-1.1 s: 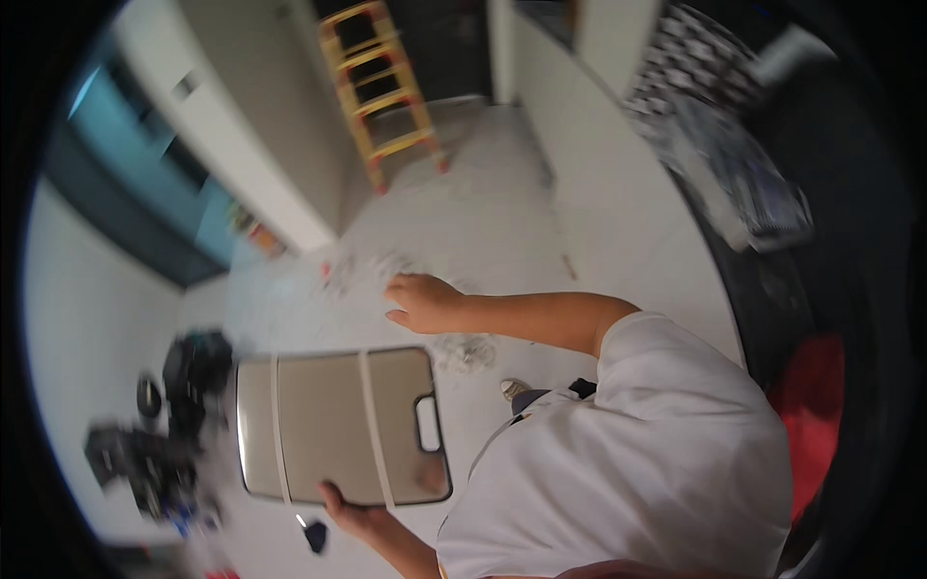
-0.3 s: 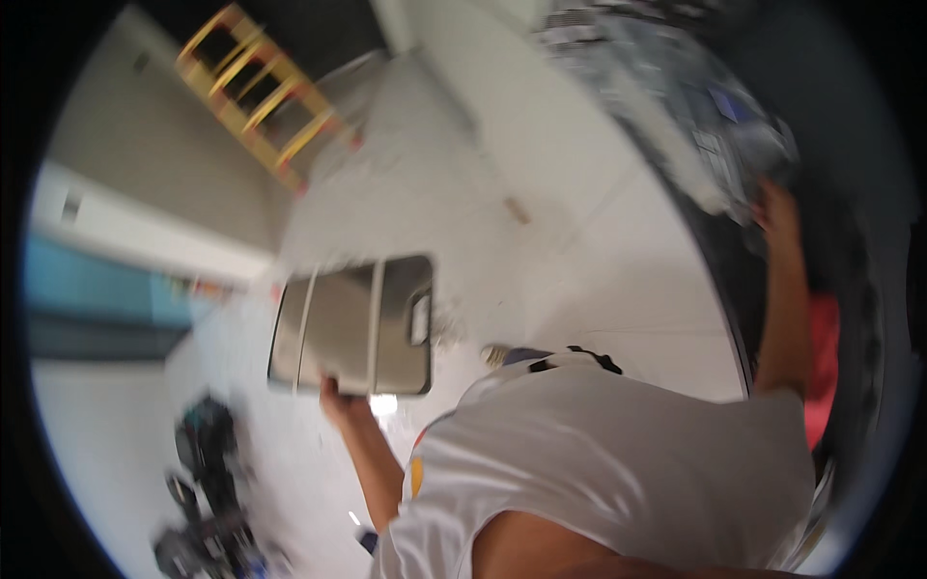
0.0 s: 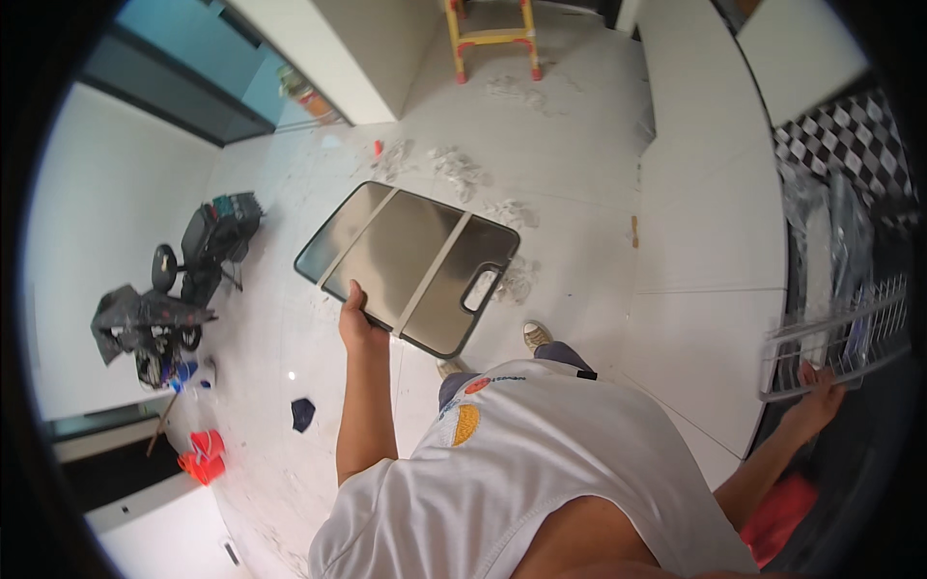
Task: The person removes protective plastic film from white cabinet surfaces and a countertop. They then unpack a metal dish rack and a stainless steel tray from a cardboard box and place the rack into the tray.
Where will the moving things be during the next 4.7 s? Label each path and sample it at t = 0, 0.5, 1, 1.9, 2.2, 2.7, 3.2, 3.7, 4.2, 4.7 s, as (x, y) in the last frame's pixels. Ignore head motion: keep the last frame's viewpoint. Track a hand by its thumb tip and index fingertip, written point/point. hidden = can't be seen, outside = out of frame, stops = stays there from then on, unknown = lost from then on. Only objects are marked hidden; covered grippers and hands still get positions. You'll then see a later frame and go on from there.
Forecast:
stainless steel cutting board: (406, 266) (270, 348) (253, 257) (204, 144) (217, 96) (244, 48) (258, 31) (268, 3) outside outside
metal wire dish rack: (833, 340) (315, 234) (217, 247) (200, 135) (209, 93) (237, 53) (248, 31) (260, 0) outside outside
left hand: (347, 285)/(362, 278) (246, 373)/(254, 364) (223, 285)/(237, 275) (177, 160)/(186, 158) (194, 123)/(202, 121) (217, 70)/(221, 69) (238, 47)/(243, 45) (246, 17)/(252, 16) outside outside
right hand: (826, 362)/(824, 357) (364, 232)/(369, 231) (239, 229)/(243, 225) (220, 122)/(227, 132) (227, 80)/(235, 88) (254, 36)/(260, 45) (263, 22)/(269, 33) (263, 8)/(284, 2) outside outside

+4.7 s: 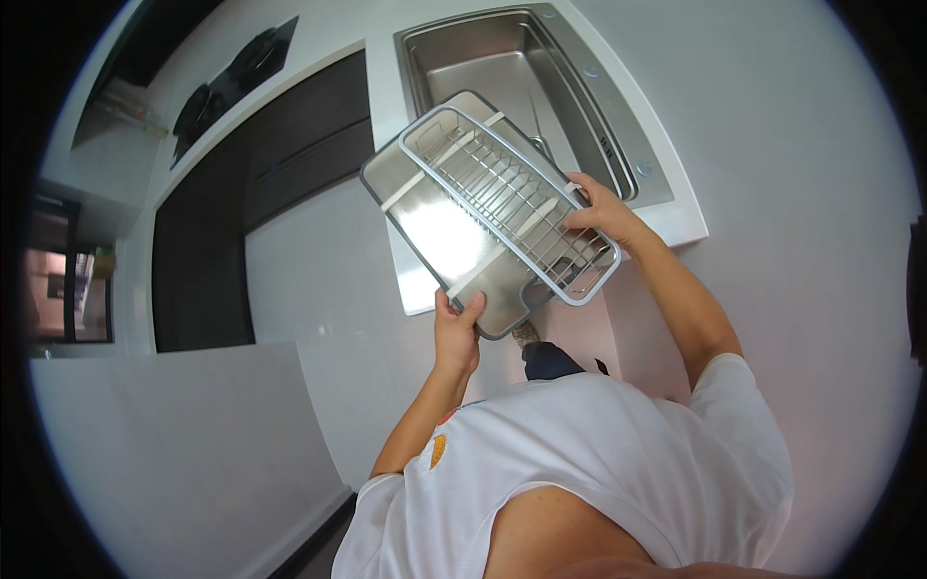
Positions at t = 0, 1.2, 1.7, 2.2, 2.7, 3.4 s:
stainless steel cutting board: (475, 214) (509, 245) (503, 235) (509, 231) stops
metal wire dish rack: (507, 206) (517, 217) (508, 74) (504, 163) (495, 155) hidden
left hand: (476, 292)/(460, 280) (609, 281)/(618, 281) (604, 295)/(612, 296) (534, 353)/(543, 356) (514, 376)/(522, 376) (614, 472)/(615, 465)
right hand: (564, 219)/(562, 179) (565, 179)/(513, 175) (550, 76)/(535, 68) (556, 170)/(547, 166) (668, 156)/(670, 143) (757, 553)/(769, 555)

